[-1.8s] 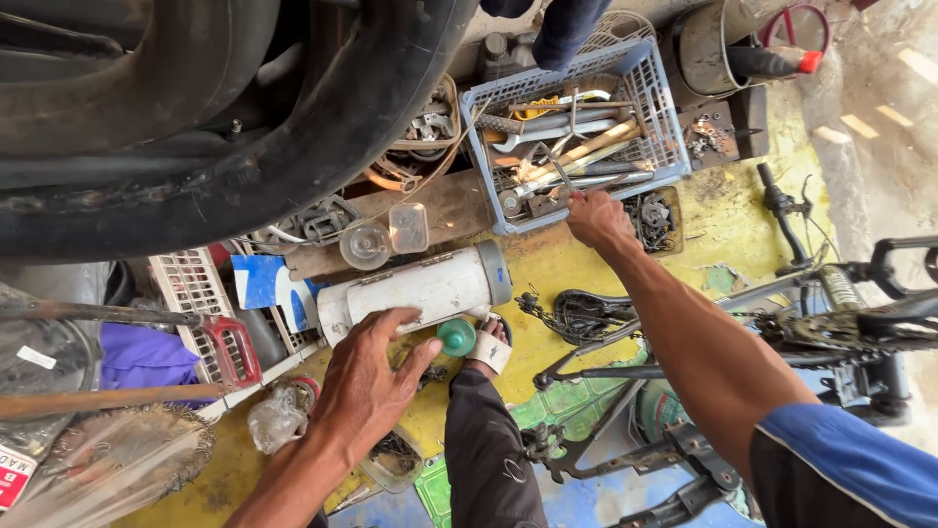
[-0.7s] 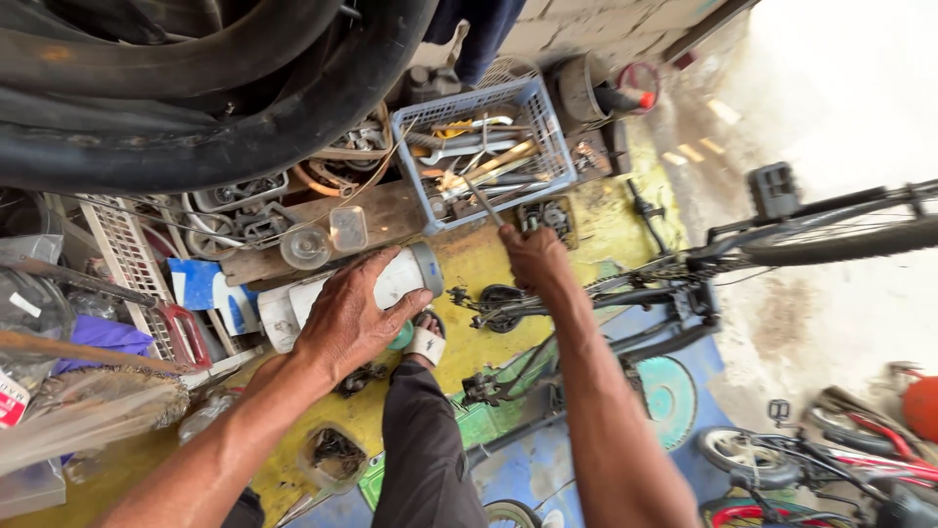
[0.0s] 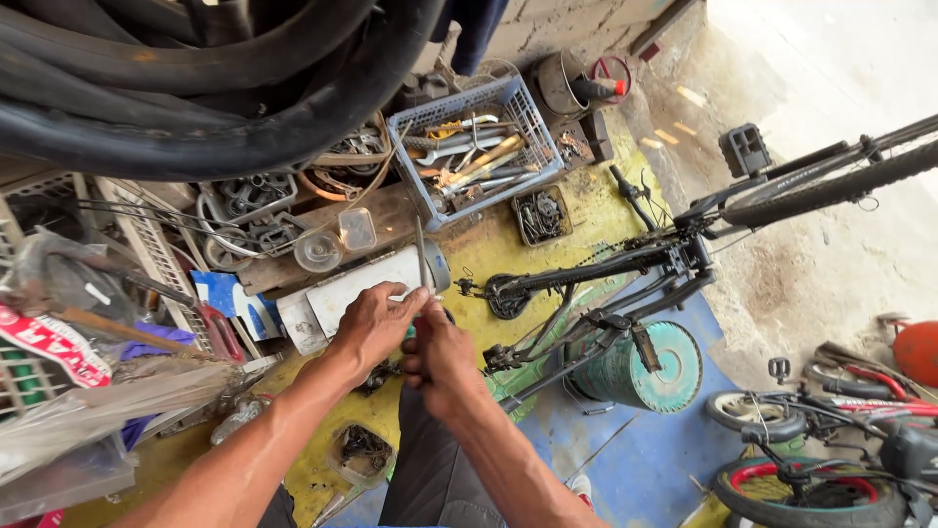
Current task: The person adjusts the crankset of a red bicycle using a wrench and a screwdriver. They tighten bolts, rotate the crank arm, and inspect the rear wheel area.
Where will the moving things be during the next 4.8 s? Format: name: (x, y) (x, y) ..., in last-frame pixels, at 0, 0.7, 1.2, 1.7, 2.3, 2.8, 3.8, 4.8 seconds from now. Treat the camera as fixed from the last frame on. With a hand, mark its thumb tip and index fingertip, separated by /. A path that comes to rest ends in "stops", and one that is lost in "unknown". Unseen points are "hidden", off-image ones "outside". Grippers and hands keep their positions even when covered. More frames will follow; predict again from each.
long screwdriver with red handle: (425, 282) (443, 261) (440, 261) (418, 287) (416, 293) (415, 297) (404, 433) outside
left hand: (427, 293)/(409, 296) (437, 261)/(448, 286) (436, 267)/(444, 297) (423, 297)/(422, 310) (426, 308)/(414, 312) (428, 311)/(413, 323) (351, 451)/(347, 426) outside
right hand: (434, 303)/(418, 326) (448, 268)/(428, 296) (446, 273)/(428, 302) (424, 300)/(405, 326) (414, 318)/(397, 328) (420, 312)/(410, 345) (411, 454)/(389, 470) outside

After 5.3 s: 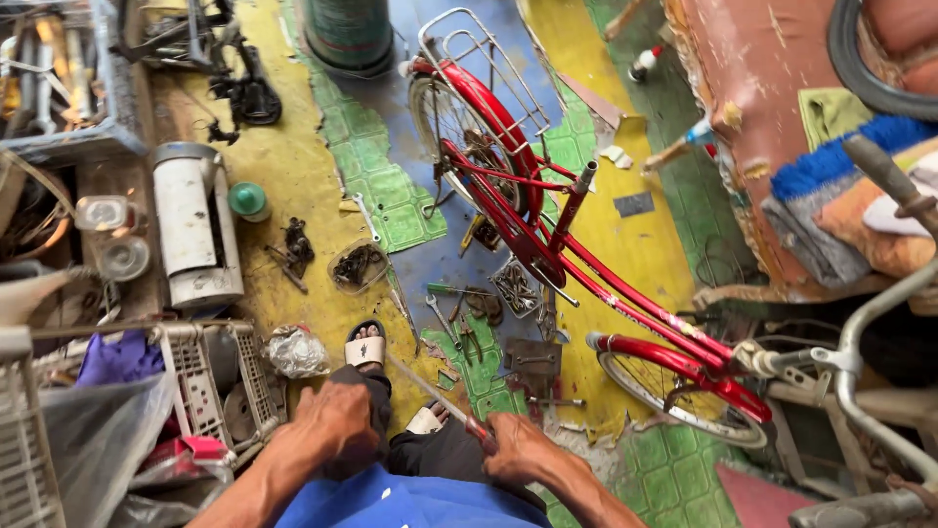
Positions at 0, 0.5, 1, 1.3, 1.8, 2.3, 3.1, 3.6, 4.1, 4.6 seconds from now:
long screwdriver with red handle: (447, 405) (423, 421) (412, 443) (444, 457) (473, 489) (503, 381) (541, 281) (522, 257) (488, 244) (497, 269)
left hand: (371, 429)/(363, 419) (330, 407)/(344, 410) (331, 429)/(354, 412) (331, 435)/(347, 421) (362, 449)/(364, 437) (455, 331)/(453, 322) (526, 238)/(516, 232) (524, 217)/(514, 211) (536, 215)/(522, 203) (530, 219)/(532, 210)
right hand: (491, 462)/(496, 449) (465, 480)/(464, 440) (448, 500)/(456, 468) (478, 520)/(489, 491) outside (511, 455)/(529, 439) (548, 314)/(560, 304) (531, 280)/(545, 270) (512, 280)/(523, 272) (514, 297)/(524, 289)

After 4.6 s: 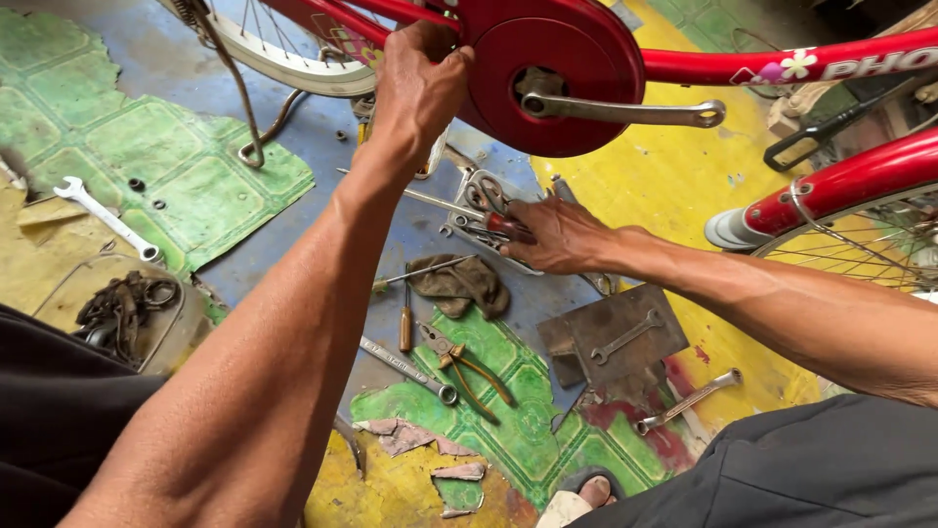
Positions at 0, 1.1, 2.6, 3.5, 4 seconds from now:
long screwdriver with red handle: (447, 205) (464, 258) stops
silver bicycle crank arm: (623, 111) (623, 111) (614, 135) (535, 116) (481, 112)
left hand: (462, 49)/(456, 38) (487, 84)/(472, 114) (556, 96)/(538, 132) (545, 102)/(530, 120) (450, 84)/(440, 89)
right hand: (507, 251)/(516, 228) (504, 212)/(513, 208) (665, 165)/(698, 164) (484, 214)/(488, 193) (414, 158)/(409, 161)

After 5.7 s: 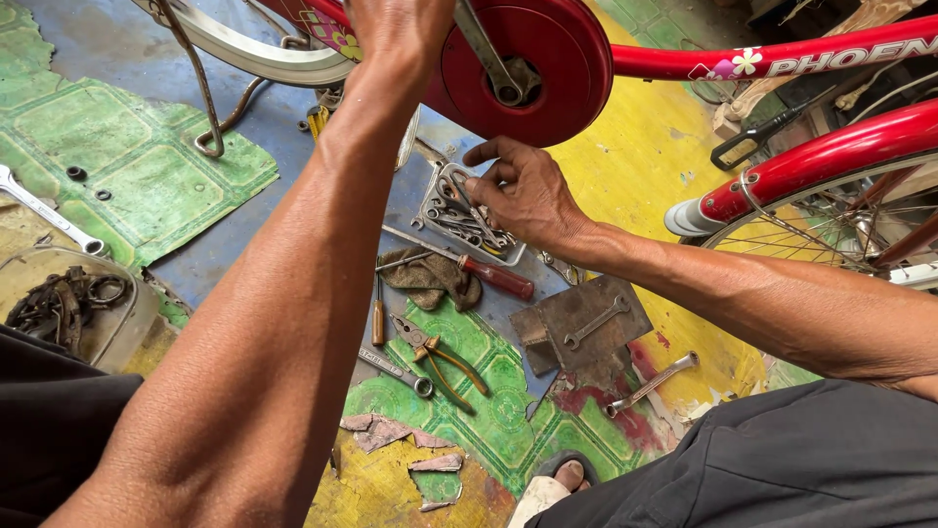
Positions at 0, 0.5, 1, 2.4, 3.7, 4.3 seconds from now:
silver bicycle crank arm: hidden hidden (503, 53) (460, 25) stops
right hand: (471, 184)/(471, 163) (468, 193)/(467, 174) (463, 189)/(462, 171) (561, 67)/(558, 76) (553, 75)/(572, 61) (551, 77)/(566, 66)

